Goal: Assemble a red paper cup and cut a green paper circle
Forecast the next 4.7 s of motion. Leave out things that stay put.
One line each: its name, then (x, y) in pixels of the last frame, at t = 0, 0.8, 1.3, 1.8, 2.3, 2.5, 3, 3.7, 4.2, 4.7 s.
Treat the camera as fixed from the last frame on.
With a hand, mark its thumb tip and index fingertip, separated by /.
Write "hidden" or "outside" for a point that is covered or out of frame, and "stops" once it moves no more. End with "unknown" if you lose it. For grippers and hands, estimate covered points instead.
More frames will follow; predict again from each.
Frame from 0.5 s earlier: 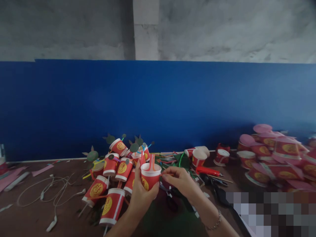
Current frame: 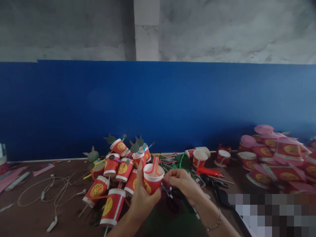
red paper cup with straw arms: (153, 179) (156, 182) (154, 180) (160, 189) (159, 185) (159, 185) (158, 182) (162, 187) (150, 176) (158, 173)
left hand: (159, 185)/(142, 161) (159, 189)/(146, 162) (159, 186)/(146, 161) (165, 204)/(156, 165) (165, 197)/(154, 166) (165, 195)/(152, 165) (163, 190)/(148, 165) (166, 198)/(149, 166) (157, 179)/(135, 163) (139, 168)/(130, 160)
right hand: (162, 178)/(166, 183) (164, 181)/(169, 187) (167, 170)/(166, 172) (171, 190)/(171, 198) (165, 177)/(168, 186) (163, 172)/(168, 183) (166, 169)/(163, 169) (164, 171)/(166, 178) (161, 180)/(161, 170) (154, 187)/(156, 173)

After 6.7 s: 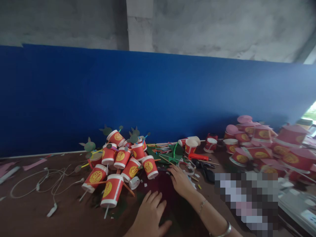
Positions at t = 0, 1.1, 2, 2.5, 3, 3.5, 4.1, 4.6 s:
red paper cup with straw arms: (150, 167) (150, 167) (150, 167) (155, 163) (152, 149) (160, 146) stops
small clear tape roll: (134, 182) (134, 182) (134, 182) (134, 182) (134, 182) (134, 182) (156, 181) (159, 195)
left hand: (172, 224)/(169, 204) (164, 213)/(168, 198) (167, 214)/(169, 197) (167, 216)/(168, 197) (166, 214)/(167, 196) (169, 216)/(168, 197) (159, 204)/(161, 207) (161, 206)/(157, 181)
right hand: (174, 176)/(166, 171) (183, 166)/(182, 168) (172, 167)/(172, 166) (157, 166)/(158, 162) (152, 155)/(156, 149) (145, 171)/(143, 170) (157, 178)/(157, 181) (168, 170)/(168, 176)

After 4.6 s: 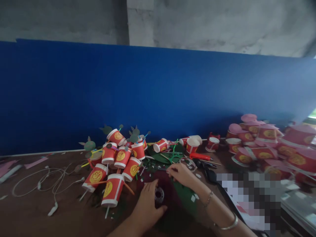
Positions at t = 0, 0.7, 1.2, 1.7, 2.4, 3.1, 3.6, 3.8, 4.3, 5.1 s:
white marker with purple band: hidden hidden hidden hidden hidden hidden (150, 158) (158, 152) (164, 153) (160, 143)
left hand: (161, 207)/(158, 181) (157, 208)/(160, 186) (155, 205)/(162, 190) (155, 205)/(162, 190) (156, 206)/(162, 190) (157, 207)/(162, 187) (158, 208)/(161, 186) (157, 209)/(159, 183) (150, 202)/(155, 178) (159, 209)/(161, 182)
right hand: (169, 170)/(168, 176) (180, 152)/(181, 159) (187, 160)/(184, 161) unknown

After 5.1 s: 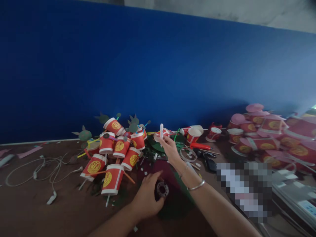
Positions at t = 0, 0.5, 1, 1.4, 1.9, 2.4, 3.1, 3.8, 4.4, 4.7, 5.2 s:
small clear tape roll: (162, 189) (160, 188) (160, 188) (154, 183) (154, 183) (156, 186) (153, 186) (151, 188) (152, 187) stops
white marker with purple band: (161, 134) (172, 177) (167, 176) (161, 182) (161, 181) (172, 171) (162, 165) (142, 171) (145, 167) (149, 164) (159, 164)
left hand: (160, 197)/(161, 172) (150, 189)/(157, 171) (147, 182)/(152, 169) (142, 182)/(146, 166) (142, 181)/(147, 166) (157, 214)/(165, 190) (161, 208)/(164, 189) (165, 208)/(166, 190) (164, 208)/(166, 189) (164, 208)/(164, 189) (165, 205)/(164, 190)
right hand: (158, 138)/(157, 139) (171, 180)/(167, 177) (167, 179)/(162, 176) (163, 193)/(157, 183) (162, 194)/(158, 184) (165, 169)/(169, 169) (155, 165)/(156, 172) (138, 177)/(144, 181) (140, 172)/(147, 176) (144, 168)/(148, 173) (153, 164)/(157, 170)

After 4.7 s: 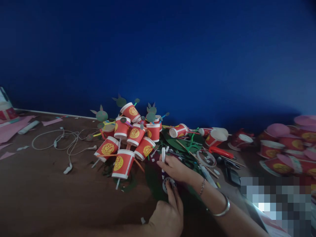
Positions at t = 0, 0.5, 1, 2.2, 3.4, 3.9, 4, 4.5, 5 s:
white marker with purple band: (163, 159) (174, 161) (190, 176) (181, 184) (191, 234) (158, 212) (157, 212) (161, 215) (204, 210)
left hand: (173, 207)/(175, 188) (176, 205)/(175, 190) (173, 205)/(175, 189) (166, 204)/(173, 187) (174, 193)/(168, 187) (174, 195)/(168, 187) (175, 196)/(168, 187) (173, 193)/(167, 187) (174, 191)/(166, 186)
right hand: (158, 162)/(162, 168) (169, 160)/(172, 167) (183, 172)/(184, 182) (178, 194)/(172, 185) (178, 216)/(181, 225) (154, 208)/(156, 212) (154, 206)/(156, 212) (157, 210)/(158, 216) (189, 205)/(192, 213)

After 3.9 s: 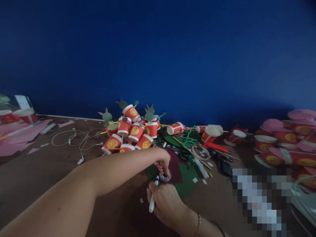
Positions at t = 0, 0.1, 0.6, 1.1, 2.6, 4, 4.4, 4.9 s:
small clear tape roll: (165, 175) (165, 175) (165, 175) (165, 175) (163, 168) (150, 152) (158, 160) (160, 173)
white marker with purple band: (154, 194) (154, 194) (157, 196) (191, 190) (197, 120) (179, 193) (184, 191) (177, 182)
dark green paper piece: (173, 140) (173, 140) (173, 140) (173, 140) (178, 118) (163, 177) (167, 183) (166, 183)
left hand: (169, 182)/(163, 175) (170, 183)/(163, 174) (168, 180)/(162, 174) (169, 179)/(161, 173) (164, 170)/(163, 165) (149, 156)/(147, 147) (158, 162)/(157, 153) (159, 179)/(163, 167)
right hand: (151, 191)/(153, 195) (151, 190)/(153, 194) (153, 192)/(155, 198) (179, 186)/(182, 193) (191, 121)/(189, 121) (177, 195)/(173, 193) (181, 200)/(177, 189) (174, 187)/(170, 182)

